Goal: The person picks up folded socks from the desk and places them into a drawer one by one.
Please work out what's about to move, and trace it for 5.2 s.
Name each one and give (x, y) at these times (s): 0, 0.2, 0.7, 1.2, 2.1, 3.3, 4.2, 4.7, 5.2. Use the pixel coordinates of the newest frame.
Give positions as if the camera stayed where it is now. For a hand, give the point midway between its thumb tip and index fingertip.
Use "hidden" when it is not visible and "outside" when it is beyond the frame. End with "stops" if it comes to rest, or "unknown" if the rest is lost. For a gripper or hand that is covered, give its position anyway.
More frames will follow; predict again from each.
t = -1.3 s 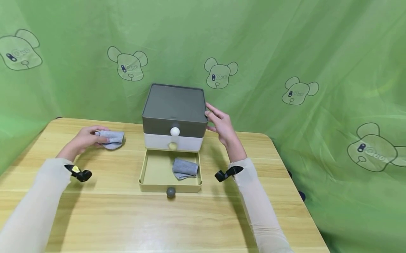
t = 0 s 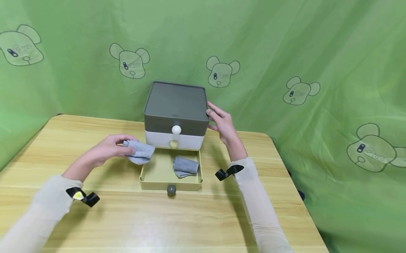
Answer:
folded gray sock: (140, 152) (148, 157) (164, 162) (166, 164) (166, 169) (164, 160) stops
yellow drawer with gray knob: (171, 171) (171, 171) (171, 171) (171, 171) (171, 171) (171, 171) (172, 169) (173, 163) (173, 161)
left hand: (147, 147) (156, 152) (171, 157) (172, 160) (174, 164) (186, 199) (186, 189) (186, 179) (187, 174)

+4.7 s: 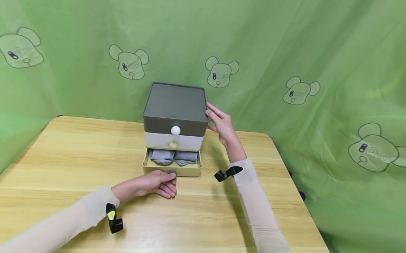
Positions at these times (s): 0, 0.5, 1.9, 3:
yellow drawer with gray knob: (173, 164) (172, 162) (172, 154) (172, 154)
left hand: (186, 180) (186, 175) (187, 161) unknown

